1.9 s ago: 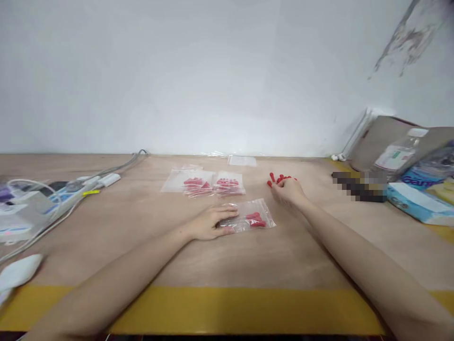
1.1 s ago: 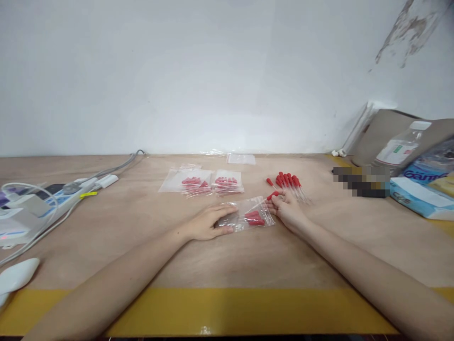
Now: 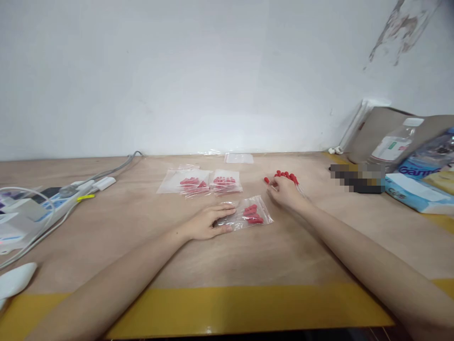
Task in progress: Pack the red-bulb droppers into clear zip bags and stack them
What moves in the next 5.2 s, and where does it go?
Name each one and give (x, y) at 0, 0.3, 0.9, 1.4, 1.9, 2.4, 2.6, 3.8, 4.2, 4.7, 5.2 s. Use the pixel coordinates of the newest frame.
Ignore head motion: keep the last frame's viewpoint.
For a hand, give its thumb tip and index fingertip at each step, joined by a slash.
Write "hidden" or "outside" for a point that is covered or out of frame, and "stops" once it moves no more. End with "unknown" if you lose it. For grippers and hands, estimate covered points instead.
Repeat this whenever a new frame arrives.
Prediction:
clear zip bag: (245, 213) (246, 213) (245, 213) (244, 213) (245, 212) (244, 213) (244, 214) (243, 212) (247, 210) (280, 178) (253, 181)
red-bulb dropper: (270, 185) (267, 183) (270, 190) (255, 202) (246, 205) hidden hidden hidden hidden hidden hidden
right hand: (268, 189)/(268, 187) (266, 186)/(267, 181) (267, 188)/(276, 179) (256, 202)/(260, 199) (253, 205)/(255, 199) (251, 205)/(250, 204) (252, 205)/(253, 208) (253, 205)/(253, 204) (254, 204)/(258, 206) (287, 172)/(284, 171) (258, 194)/(262, 196)

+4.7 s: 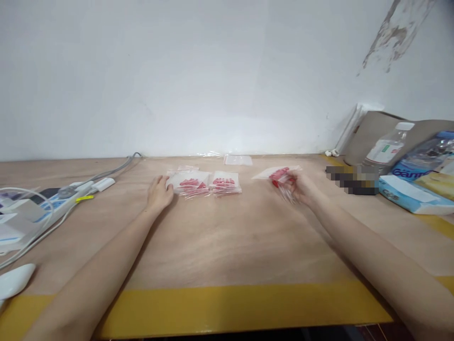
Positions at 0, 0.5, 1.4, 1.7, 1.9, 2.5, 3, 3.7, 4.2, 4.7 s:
clear zip bag: (278, 179) (252, 182) stops
clear zip bag: (172, 183) (177, 178) (260, 228) (251, 218) (245, 219) (247, 216) stops
red-bulb dropper: hidden hidden hidden (276, 180) (274, 193) (264, 207) (253, 216) (248, 220) (245, 222) (244, 224)
left hand: (171, 183)/(170, 177) (164, 183)/(164, 185) (234, 239)/(242, 224) (225, 226)/(236, 217) (222, 224)/(232, 221) (228, 231)/(233, 211) (228, 230)/(233, 210) (228, 230)/(234, 213) (227, 232)/(234, 216) (225, 226)/(230, 224)
right hand: (285, 174)/(282, 172) (256, 195)/(260, 197) (278, 183)/(279, 185) (276, 180)/(276, 178) (271, 188)/(276, 173) (271, 201)/(272, 197) (264, 217)/(266, 212) (264, 208)/(259, 214) (262, 209)/(265, 203) (275, 187)/(276, 181)

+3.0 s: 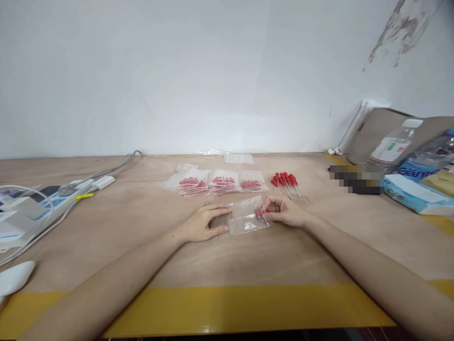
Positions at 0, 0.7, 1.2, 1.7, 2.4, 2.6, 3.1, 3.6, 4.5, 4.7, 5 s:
red-bulb dropper: (253, 215) (248, 219) (245, 221) (244, 223) (246, 224) (246, 223) (245, 223) hidden hidden hidden hidden
red-bulb dropper: hidden hidden hidden (276, 182) (274, 194) (271, 198) (256, 214) (245, 220) (244, 220) (244, 220) hidden
red-bulb dropper: hidden hidden hidden hidden hidden hidden hidden hidden (277, 193) (277, 194) (261, 209)
left hand: (228, 230)/(232, 209) (228, 230)/(234, 212) (226, 231)/(234, 215) (225, 225)/(230, 223) (225, 229)/(229, 222) (226, 228)/(224, 225) (226, 228)/(233, 213) (226, 229)/(235, 218) (226, 227)/(235, 220) (227, 229)/(235, 219) (227, 230)/(235, 207)
right hand: (264, 217)/(267, 212) (264, 207)/(259, 213) (262, 209)/(265, 202) (276, 186)/(277, 180) (269, 198)/(281, 182) (269, 196)/(277, 188) (264, 214)/(267, 210) (267, 206)/(264, 205) (274, 187)/(282, 177) (272, 191)/(281, 186) (265, 206)/(268, 206)

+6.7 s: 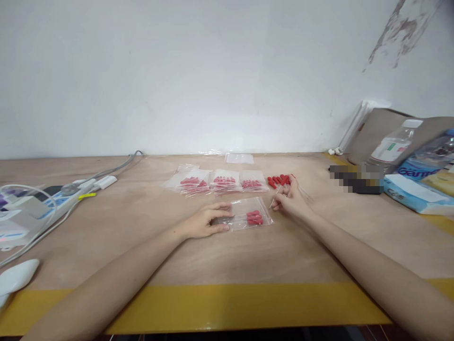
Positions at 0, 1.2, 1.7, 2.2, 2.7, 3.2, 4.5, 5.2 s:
clear zip bag: (247, 213) (246, 213) (246, 214) (247, 214) (246, 214) (245, 213) (263, 211) (260, 173)
red-bulb dropper: (277, 195) (248, 209) (244, 211) (244, 211) hidden hidden hidden hidden
red-bulb dropper: hidden hidden (275, 187) (277, 190) (259, 201) (244, 206) hidden hidden
left hand: (228, 229)/(235, 216) (229, 228)/(237, 210) (228, 229)/(236, 214) (228, 229)/(236, 214) (228, 228)/(236, 206) (228, 228)/(236, 205) (182, 181)/(182, 178) (175, 186)/(175, 187)
right hand: (273, 195)/(284, 176) (259, 207)/(255, 210) (277, 189)/(274, 187) (276, 186)/(288, 174) (260, 202)/(264, 199) (254, 206)/(256, 201) (271, 195)/(276, 190) (266, 171)/(267, 170)

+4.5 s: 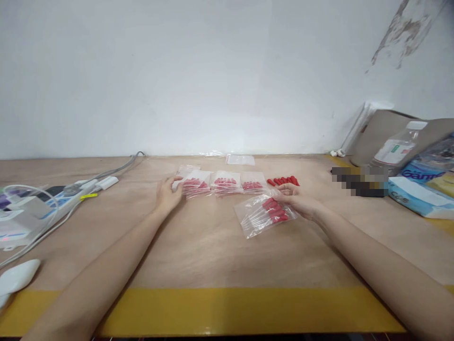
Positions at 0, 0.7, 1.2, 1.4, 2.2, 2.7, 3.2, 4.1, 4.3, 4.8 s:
clear zip bag: (265, 213) (261, 175) (255, 181) stops
clear zip bag: (179, 179) (181, 177) (171, 174) (183, 181) (242, 213) (244, 216) (242, 216) (249, 216) stops
red-bulb dropper: hidden hidden (277, 186) (275, 187) (279, 196) (278, 195) (273, 198) (258, 216) (256, 217) (252, 222)
left hand: (183, 182)/(183, 179) (176, 187)/(176, 188) (158, 177)/(158, 175) unknown
right hand: (273, 197)/(277, 192) (267, 173)/(268, 171) (279, 184)/(282, 187) (278, 186)/(280, 191) (273, 192)/(288, 177) (278, 189)/(293, 183) (272, 194)/(283, 190) (267, 219)/(271, 212) (265, 213)/(266, 216) (290, 190)/(295, 189)

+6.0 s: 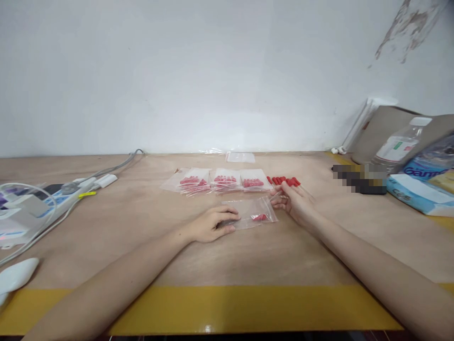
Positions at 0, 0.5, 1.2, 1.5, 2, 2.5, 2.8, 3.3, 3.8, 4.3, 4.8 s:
red-bulb dropper: (277, 192) (268, 206) (251, 213) (250, 215) (249, 213) (248, 217) (248, 217) (249, 217) (248, 216) hidden hidden
red-bulb dropper: hidden hidden hidden hidden hidden hidden (276, 185) (278, 180) (281, 194) (270, 204) (251, 212)
left hand: (235, 229)/(244, 220) (235, 229)/(243, 211) (235, 229)/(243, 210) (235, 229)/(243, 213) (236, 230)/(244, 211) (235, 230)/(243, 214) (235, 230)/(243, 214) (233, 226)/(243, 215) (233, 226)/(243, 215) (234, 226)/(243, 207) (234, 226)/(244, 210)
right hand: (279, 185)/(279, 188) (268, 204)/(271, 203) (265, 212)/(263, 206) (267, 202)/(271, 213) (270, 209)/(273, 207) (269, 217)/(270, 207) (278, 192)/(278, 190) (275, 187)/(279, 179) (276, 194)/(288, 179) (270, 203)/(276, 201) (264, 209)/(263, 212)

